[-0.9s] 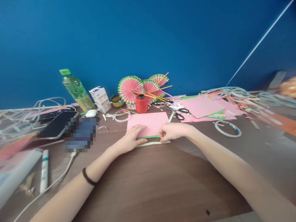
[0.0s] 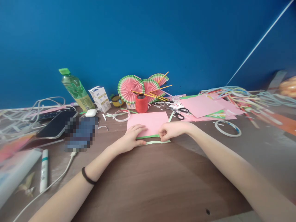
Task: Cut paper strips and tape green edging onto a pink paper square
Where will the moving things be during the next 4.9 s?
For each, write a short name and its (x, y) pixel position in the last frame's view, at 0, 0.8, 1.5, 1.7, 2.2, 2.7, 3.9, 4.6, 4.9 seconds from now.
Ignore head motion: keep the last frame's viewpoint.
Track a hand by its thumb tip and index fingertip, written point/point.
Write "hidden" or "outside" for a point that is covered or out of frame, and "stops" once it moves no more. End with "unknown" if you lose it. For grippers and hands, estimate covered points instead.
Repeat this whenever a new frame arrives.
white double-sided tape roll: (122, 115) (122, 115) (122, 116) (122, 112) (107, 101) (115, 105) (142, 118) (141, 120) (146, 122)
left hand: (146, 143)/(149, 129) (146, 140)/(149, 129) (118, 123)/(120, 123) (118, 116)/(118, 116) (109, 110)/(109, 109) (113, 114)/(116, 115) (140, 121)/(140, 121) (141, 129)/(144, 112) (147, 133)/(149, 113)
right hand: (165, 141)/(166, 141) (164, 141)/(166, 140) (157, 133)/(160, 135) (157, 130)/(158, 132) (156, 127)/(157, 129) (156, 127)/(157, 129) (156, 108)/(157, 111) (167, 107)/(161, 105) (153, 114)/(148, 108)

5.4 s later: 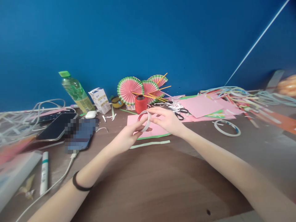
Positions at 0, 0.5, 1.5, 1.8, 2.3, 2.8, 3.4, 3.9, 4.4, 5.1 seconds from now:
white double-sided tape roll: (144, 121) (143, 121) (143, 120) (141, 120) (140, 120) (138, 122) (132, 122) (117, 123) (120, 122) (120, 122)
short piece of white tape: hidden hidden hidden hidden (146, 117) (142, 121) (141, 121) (139, 130) (140, 130) (145, 131)
left hand: (144, 132)/(148, 115) (144, 130)/(149, 116) (141, 129)/(148, 118) (137, 126)/(143, 124) (135, 124)/(143, 119) (132, 122)/(139, 122) (125, 120)/(133, 119) (124, 124)/(124, 127) (121, 126)/(120, 128) (139, 133)/(137, 135)
right hand: (149, 119)/(144, 112) (151, 118)/(149, 116) (150, 118)/(153, 116) (151, 114)/(156, 115) (152, 111)/(157, 113) (149, 118)/(154, 119) (151, 116)/(158, 120) (150, 128)/(149, 127) stops

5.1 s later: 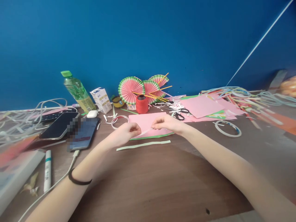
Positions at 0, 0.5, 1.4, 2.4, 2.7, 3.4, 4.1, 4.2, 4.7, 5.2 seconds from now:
short piece of white tape: (146, 131) (155, 136) (162, 140) stops
left hand: (140, 133)/(138, 135) (150, 137)/(150, 137) (155, 140)/(155, 141) stops
right hand: (152, 128)/(151, 129) (160, 136)/(165, 135) (167, 139)/(171, 139) (167, 141)/(171, 140) (167, 141)/(170, 140) (167, 141)/(171, 140) (167, 141)/(171, 140) (167, 141)/(171, 140) (173, 139)/(177, 137) (170, 137)/(176, 135)

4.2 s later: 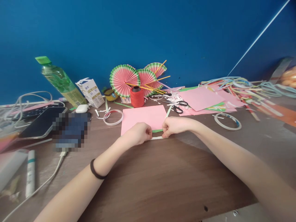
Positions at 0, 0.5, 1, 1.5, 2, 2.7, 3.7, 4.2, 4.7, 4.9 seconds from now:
white double-sided tape roll: (113, 117) (113, 117) (113, 117) (113, 117) (113, 117) (113, 117) (138, 122) (139, 121) stops
long pale green paper strip: (152, 139) (152, 139) (152, 139) (152, 139) (142, 141) (145, 140) (154, 138) stops
short piece of white tape: (157, 138) (158, 137) (158, 137) (158, 138) (151, 139) (167, 138) hidden hidden hidden hidden
left hand: (149, 138)/(151, 140) (148, 139)/(149, 141) (149, 138)/(149, 140) (150, 138)/(149, 140) (143, 138)/(145, 139) (125, 129)/(128, 130) (138, 117)/(143, 117) (144, 126)/(151, 114) (140, 121)/(146, 118) (139, 121)/(144, 116)
right hand: (164, 138)/(168, 136) (170, 135)/(175, 134) (167, 133)/(174, 131) (153, 138)/(163, 135) (154, 139)/(163, 135) (160, 139)/(170, 135) (149, 125)/(137, 114) (151, 123)/(137, 113) (149, 127)/(137, 116) (150, 124)/(139, 118)

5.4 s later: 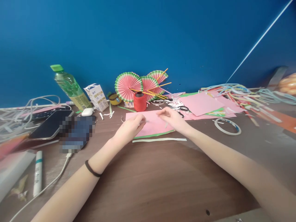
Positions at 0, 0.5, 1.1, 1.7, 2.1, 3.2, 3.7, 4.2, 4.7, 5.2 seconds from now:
black-handled scissors: (179, 110) (178, 110) (179, 108) (183, 97) (177, 101) (162, 124) (162, 125) (162, 125) (162, 125) (159, 123)
right hand: (162, 117)/(159, 115) (178, 113)/(178, 107) (183, 109)/(180, 103) (179, 99)/(179, 100) (176, 100)/(173, 104) (171, 127)/(159, 126) (170, 127)/(159, 126) (170, 127)/(159, 127) (169, 127)/(159, 126) (167, 128)/(157, 124)

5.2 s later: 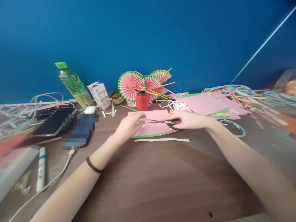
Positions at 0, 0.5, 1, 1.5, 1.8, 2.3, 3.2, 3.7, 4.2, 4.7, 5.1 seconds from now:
white double-sided tape roll: (141, 120) (141, 116) (141, 114) (142, 114) (145, 118) (148, 123) (151, 122) (150, 122) stops
black-handled scissors: (164, 122) (162, 117) (166, 115) (169, 117) (175, 113) stops
left hand: (143, 121)/(145, 119) (144, 119)/(147, 113) (143, 118)/(144, 111) (143, 116)/(141, 110) (150, 120)/(150, 117) (151, 117)/(154, 118) (157, 122)/(158, 120) (154, 124)/(156, 123) unknown
right hand: (171, 127)/(161, 123) (169, 124)/(160, 117) (168, 120)/(162, 112) (175, 120)/(170, 112) (163, 116)/(156, 107) (156, 124)/(147, 118) (158, 123)/(157, 122) (159, 125)/(157, 129) (158, 124)/(156, 125) (158, 124)/(156, 124) (158, 125)/(156, 121)

